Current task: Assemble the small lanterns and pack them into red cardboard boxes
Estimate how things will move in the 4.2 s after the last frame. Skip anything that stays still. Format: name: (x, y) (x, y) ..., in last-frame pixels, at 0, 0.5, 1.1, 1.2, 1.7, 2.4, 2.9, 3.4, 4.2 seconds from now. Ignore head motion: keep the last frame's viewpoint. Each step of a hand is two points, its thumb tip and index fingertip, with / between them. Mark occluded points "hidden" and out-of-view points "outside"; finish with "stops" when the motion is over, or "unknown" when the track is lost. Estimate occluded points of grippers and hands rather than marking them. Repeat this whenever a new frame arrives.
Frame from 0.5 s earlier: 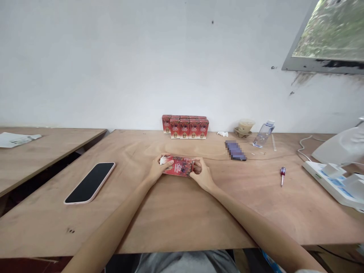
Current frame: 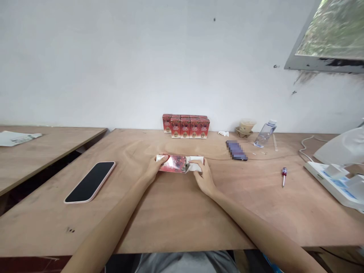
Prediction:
red cardboard box: (175, 164) (176, 163) (190, 164) (189, 161) (156, 149) (170, 160) (173, 159) (169, 157) (167, 155)
left hand: (167, 156)/(167, 155) (169, 157)/(166, 154) (185, 178)/(181, 155) (184, 171)/(171, 148) (162, 154)/(149, 141) (180, 172)/(181, 160) (180, 169)/(186, 159) (176, 166)/(181, 155) (184, 171)/(193, 170)
right hand: (197, 172)/(190, 164) (192, 166)/(192, 166) (203, 163)/(201, 160) (206, 160)/(204, 160) (218, 150)/(219, 152) (188, 176)/(192, 165) (186, 177)/(191, 170) (189, 176)/(185, 171) (191, 169)/(187, 170)

